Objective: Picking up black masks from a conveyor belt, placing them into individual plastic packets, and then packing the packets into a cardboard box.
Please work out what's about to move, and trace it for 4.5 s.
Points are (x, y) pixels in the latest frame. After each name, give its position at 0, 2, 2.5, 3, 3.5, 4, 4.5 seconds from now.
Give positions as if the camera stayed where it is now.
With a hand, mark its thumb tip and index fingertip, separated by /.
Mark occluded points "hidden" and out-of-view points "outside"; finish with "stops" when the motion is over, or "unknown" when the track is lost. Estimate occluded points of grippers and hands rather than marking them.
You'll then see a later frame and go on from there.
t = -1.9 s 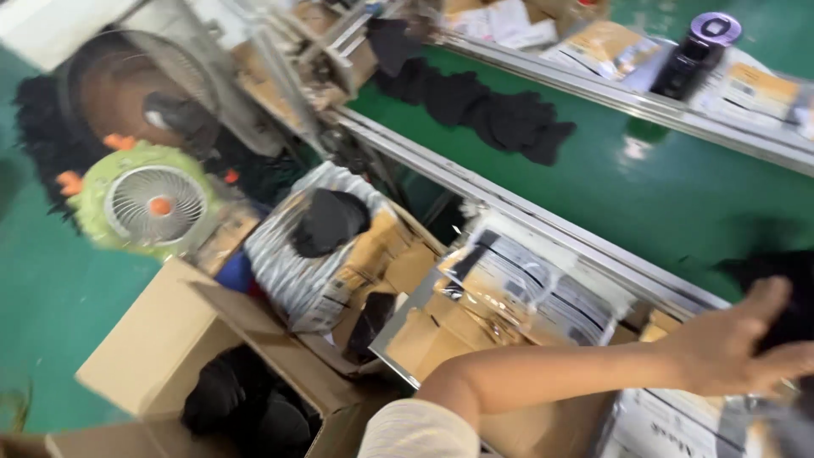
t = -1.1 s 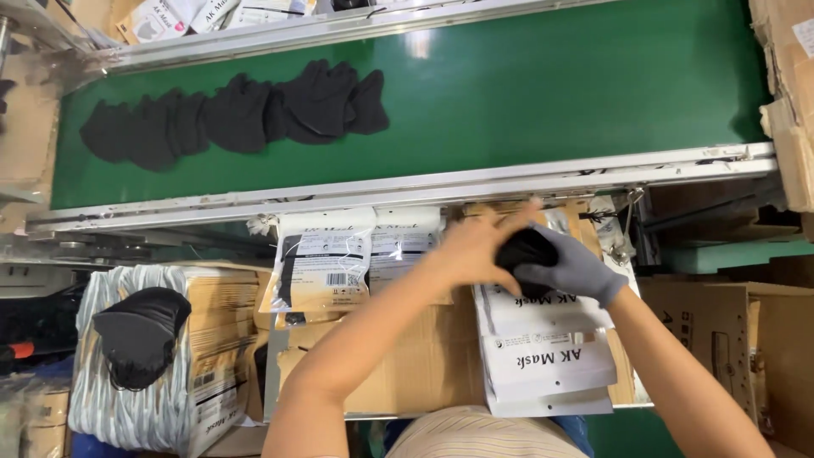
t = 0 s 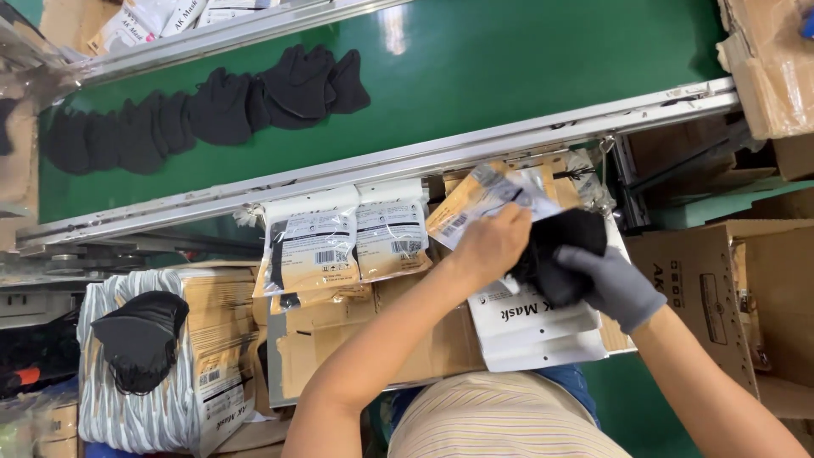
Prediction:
AK Mask plastic packet: (490, 211) (334, 259) (368, 246) stops
stack of black masks: (229, 108) (229, 108) (359, 126) (371, 109) (416, 103) (482, 105) (515, 214)
left hand: (523, 229)/(524, 219) (373, 224)/(340, 192) (201, 184)/(177, 146) (288, 148)/(269, 104) (405, 132)/(387, 75) (440, 122)/(433, 63) (513, 248)/(480, 154)

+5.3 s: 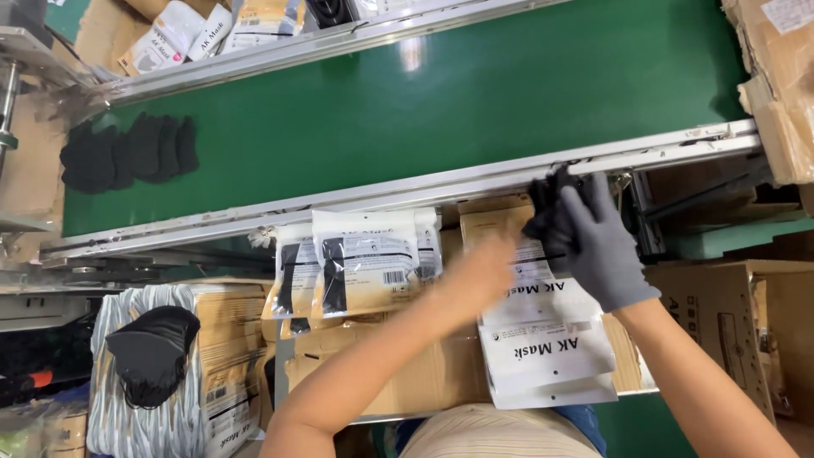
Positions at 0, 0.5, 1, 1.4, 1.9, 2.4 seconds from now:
stack of black masks: (555, 214) (588, 218) (573, 304) (594, 281) (543, 377) hidden
AK Mask plastic packet: (521, 267) (520, 267) (505, 258) (526, 274) (484, 386) (457, 352)
left hand: (510, 283)/(513, 252) (523, 303)/(533, 286) (541, 278)/(543, 261) (550, 322)/(556, 284) (544, 359)/(550, 342) (503, 324)/(497, 311)
right hand: (559, 245)/(553, 195) (593, 251)/(589, 209) (573, 294)/(562, 284) (567, 311)/(556, 297) (530, 403)/(516, 379) (502, 333)/(493, 305)

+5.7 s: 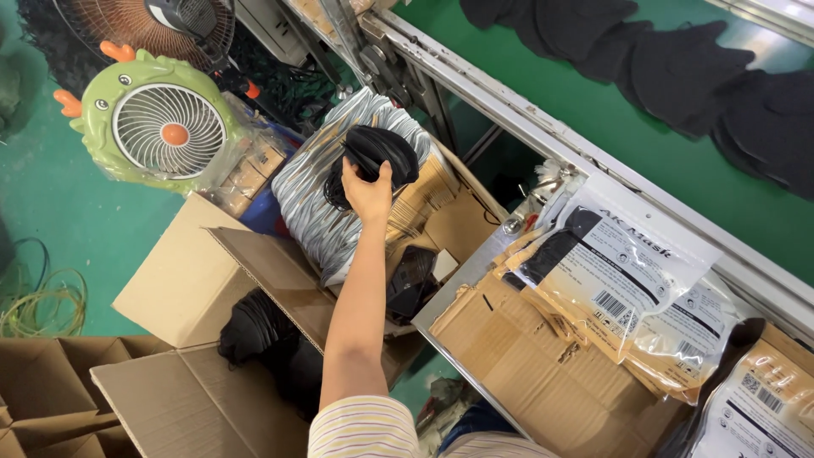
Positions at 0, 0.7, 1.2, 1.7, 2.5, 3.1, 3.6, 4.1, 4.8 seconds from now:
stack of black masks: (680, 79) (680, 79) (680, 79) outside outside outside outside outside outside
AK Mask plastic packet: (763, 413) (763, 413) (763, 413) (763, 413) (763, 413) (763, 413) (763, 413) (749, 443) (813, 417)
single black mask: (375, 155) (327, 149) (641, 54) (676, 36) hidden hidden hidden hidden hidden
left hand: (387, 163)/(344, 155) (338, 157)/(326, 153) (611, 100)/(636, 57) (641, 94)/(667, 63) outside (757, 443)/outside outside (694, 446)/(737, 449) outside

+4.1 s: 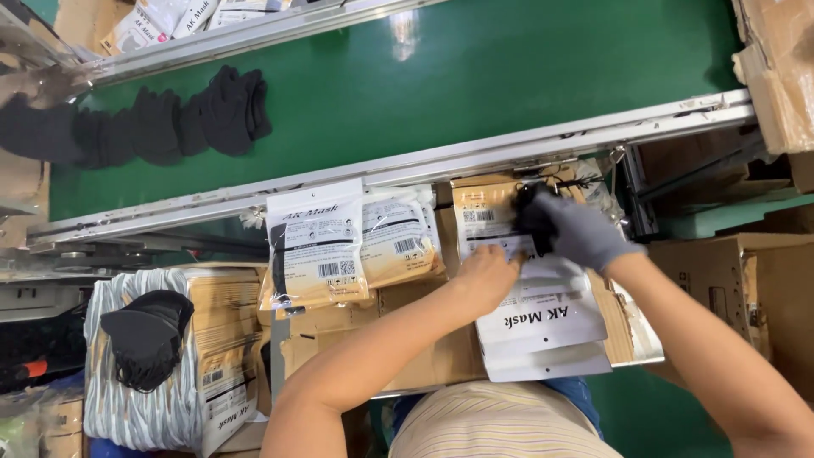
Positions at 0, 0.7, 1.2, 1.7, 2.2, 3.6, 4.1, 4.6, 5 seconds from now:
stack of black masks: (537, 216) (557, 278) (556, 255) hidden hidden hidden hidden hidden hidden
AK Mask plastic packet: (511, 248) (491, 210) (499, 259) (478, 346) (505, 283) (353, 230) stops
stack of black masks: (165, 123) (165, 123) (165, 123) (165, 123) (165, 123) (165, 123) (284, 95) (294, 82) (320, 92)
left hand: (494, 280)/(513, 256) (521, 238)/(525, 218) (551, 290)/(556, 256) (550, 351)/(556, 348) (512, 253)/(504, 244) (225, 189)/(187, 171) (175, 138)/(169, 116) (249, 122)/(240, 89) (349, 140)/(342, 89)
right hand: (550, 239)/(543, 202) (562, 285)/(551, 265) (555, 285)/(550, 273) (529, 340)/(525, 330) (519, 276)/(511, 271) unknown

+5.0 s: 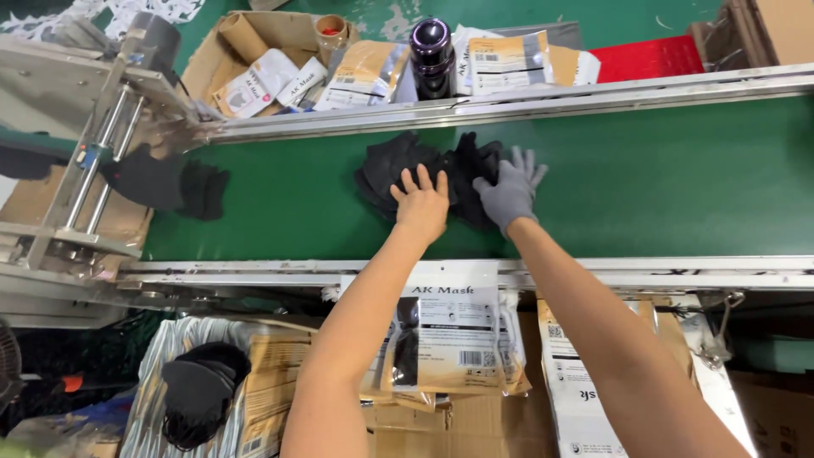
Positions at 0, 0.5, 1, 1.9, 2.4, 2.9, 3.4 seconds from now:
stack of black masks: (435, 178) (557, 228) (626, 341) (624, 344) (707, 402) (718, 412) outside
AK Mask plastic packet: (591, 369) (591, 369) (591, 369) (591, 369) (598, 359) (644, 374) outside
left hand: (439, 216)/(442, 171) (554, 258)/(542, 204) (591, 371)/(588, 269) (577, 394)/(583, 387) (598, 387)/(598, 382) (643, 403)/(651, 378) outside/(645, 453)
right hand: (478, 183)/(504, 164) (569, 273)/(593, 216) (602, 370)/(633, 278) (615, 374)/(610, 323) (701, 404)/(697, 351) (655, 417)/(647, 390) outside

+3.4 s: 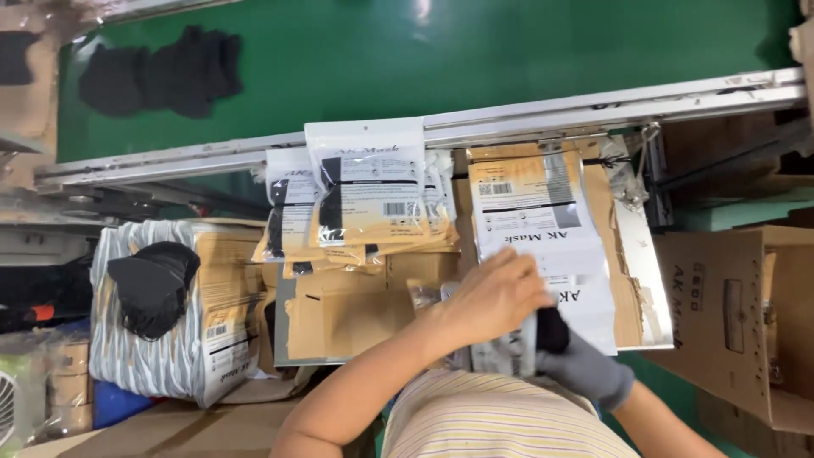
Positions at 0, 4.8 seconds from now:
AK Mask plastic packet: (490, 328) (304, 222)
left hand: (551, 303)/(553, 282) (67, 292)/(36, 292)

